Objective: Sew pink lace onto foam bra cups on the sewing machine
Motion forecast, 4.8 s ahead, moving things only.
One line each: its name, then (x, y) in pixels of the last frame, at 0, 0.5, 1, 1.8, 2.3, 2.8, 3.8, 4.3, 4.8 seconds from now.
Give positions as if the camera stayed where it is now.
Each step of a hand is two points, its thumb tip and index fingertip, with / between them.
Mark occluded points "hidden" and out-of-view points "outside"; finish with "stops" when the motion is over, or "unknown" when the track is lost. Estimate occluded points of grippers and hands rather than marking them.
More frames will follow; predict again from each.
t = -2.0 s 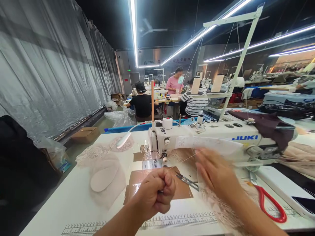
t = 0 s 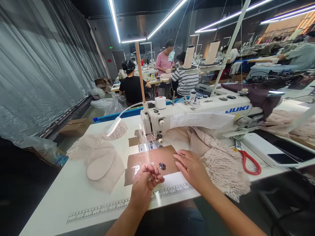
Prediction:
small metal bobbin case: (162, 167) (162, 167) (162, 167) (161, 168) (162, 176) (160, 176) (156, 185) (158, 185) (155, 182)
bobbin wound with pale thread: hidden hidden (186, 208) (194, 162) (164, 175) (160, 175) (156, 185) (158, 185) (155, 181)
left hand: (154, 172)/(153, 172) (154, 178)/(158, 171) (158, 165)/(162, 163) (163, 168)/(163, 168) (161, 172)/(161, 174) (158, 169)/(160, 172) (156, 175)/(158, 181) (156, 177)/(160, 178) (155, 175)/(154, 177)
right hand: (177, 162)/(172, 159) (158, 186)/(157, 188) (190, 203)/(182, 204) (195, 163)/(193, 162) (164, 179)/(163, 174) (166, 178)/(164, 161) (165, 179)/(164, 183) (161, 185)/(156, 180) (166, 185)/(166, 192)

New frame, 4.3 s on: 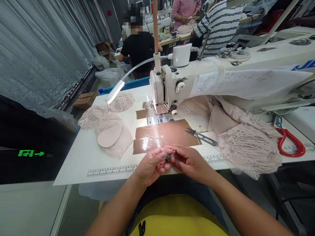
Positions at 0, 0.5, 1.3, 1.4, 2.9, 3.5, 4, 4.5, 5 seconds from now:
black metal thread snips: (202, 137) (202, 137) (202, 137) (202, 137) (192, 132) (173, 171) (158, 173) (169, 145) (188, 143)
small metal bobbin case: (168, 158) (165, 155) (166, 153) (167, 153) (174, 206) (175, 218) (176, 223) (169, 222) (142, 182)
bobbin wound with pale thread: (168, 158) (165, 155) (167, 153) (167, 153) (176, 206) (177, 219) (178, 224) (171, 223) (142, 181)
left hand: (166, 151)/(171, 152) (165, 149)/(163, 151) (165, 152)/(165, 147) (166, 152)/(165, 148) (172, 214)/(176, 201) (173, 229)/(180, 215) (175, 234)/(184, 219) (167, 233)/(175, 219) (141, 186)/(141, 175)
right hand: (171, 159)/(165, 153) (177, 160)/(176, 166) (176, 167)/(171, 169) (176, 167)/(170, 169) (200, 137)/(194, 132) (182, 175)/(175, 166) (169, 178)/(162, 170) (178, 148)/(174, 140) (151, 219)/(149, 227)

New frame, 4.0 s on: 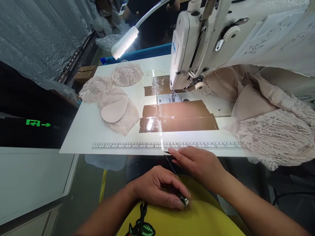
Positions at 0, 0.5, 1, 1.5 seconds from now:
black metal thread snips: (169, 153) (186, 125) (213, 123) (213, 123)
small metal bobbin case: (184, 201) (177, 199) (151, 160) (165, 157)
bobbin wound with pale thread: (186, 202) (179, 200) (152, 159) (166, 156)
left hand: (183, 210)/(192, 197) (175, 209)/(183, 197) (150, 164)/(151, 153) (162, 163)/(164, 150)
right hand: (177, 159)/(170, 150) (191, 130)/(188, 122) (158, 194)/(154, 199) (167, 161)/(169, 161)

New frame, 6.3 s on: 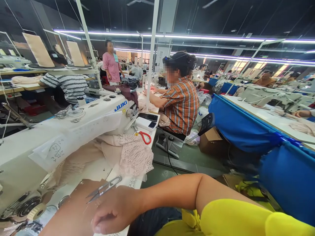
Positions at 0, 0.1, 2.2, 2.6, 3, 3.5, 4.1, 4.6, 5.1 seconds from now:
strand of pale sewing thread: hidden hidden (125, 102) (130, 129) (117, 133) (110, 112) (68, 97) (73, 101) (70, 102)
right hand: (96, 233)/(98, 232) (97, 231)/(97, 232) (126, 102)/(125, 109) (132, 128)/(133, 136) (122, 164)/(121, 170) (134, 120)/(130, 127) (71, 87)/(67, 93) (76, 95)/(73, 101) (77, 94)/(73, 99)

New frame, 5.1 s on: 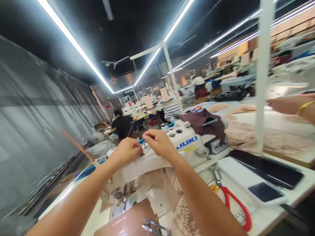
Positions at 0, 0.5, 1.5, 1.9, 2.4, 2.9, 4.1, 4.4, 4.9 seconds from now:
strand of pale sewing thread: (142, 141) (164, 134) (164, 133) (147, 133) (148, 137) stops
left hand: (142, 148)/(140, 152) (139, 150)/(140, 153) (139, 151)/(139, 153) (140, 149)/(140, 152) (141, 144)/(140, 147) (141, 149)/(141, 153) (142, 150)/(142, 154) (142, 141)/(142, 144) (140, 142)/(140, 145)
right hand: (145, 136)/(143, 140) (193, 123)/(192, 121) (191, 120)/(189, 115) (154, 125)/(151, 124) (153, 134)/(151, 135) (154, 133)/(151, 136) (154, 133)/(153, 138) stops

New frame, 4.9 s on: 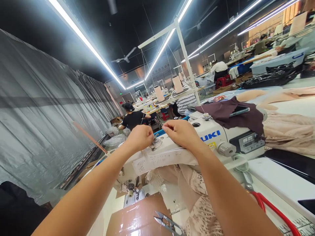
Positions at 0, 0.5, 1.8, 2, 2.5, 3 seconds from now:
left hand: (151, 136)/(151, 139) (148, 144)/(148, 148) (155, 135)/(154, 139) (158, 141)/(157, 145) (151, 137)/(151, 141) (154, 144)/(153, 148)
right hand: (165, 127)/(165, 132) (161, 130)/(159, 133) (160, 124)/(163, 131) (164, 121)/(165, 127) (166, 119)/(165, 124) (161, 131)/(165, 139)

